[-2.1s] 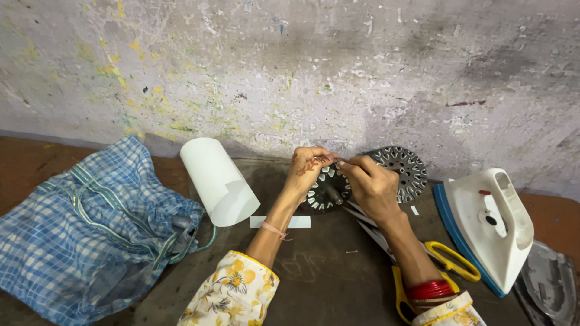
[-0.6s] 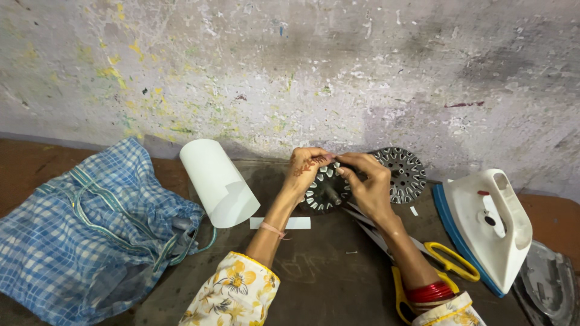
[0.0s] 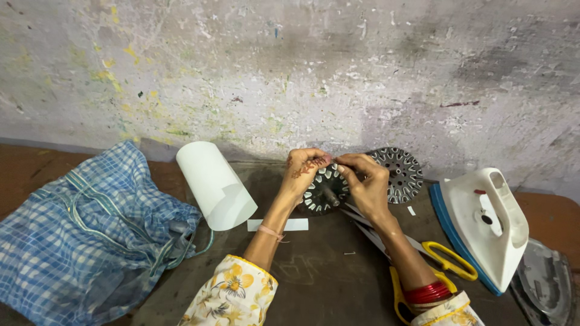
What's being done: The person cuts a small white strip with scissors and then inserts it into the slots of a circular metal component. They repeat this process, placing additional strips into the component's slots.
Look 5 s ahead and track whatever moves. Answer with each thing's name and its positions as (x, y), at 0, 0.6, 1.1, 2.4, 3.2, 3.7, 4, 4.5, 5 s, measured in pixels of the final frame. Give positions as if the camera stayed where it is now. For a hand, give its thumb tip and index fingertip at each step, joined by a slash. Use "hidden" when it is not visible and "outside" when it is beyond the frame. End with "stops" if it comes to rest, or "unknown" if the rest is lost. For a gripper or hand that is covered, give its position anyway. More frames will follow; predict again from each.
right hand: (341, 168)/(338, 159) (340, 169)/(339, 158) (346, 166)/(341, 157) (338, 163)/(343, 163) (345, 168)/(345, 166) (346, 165)/(342, 168) stops

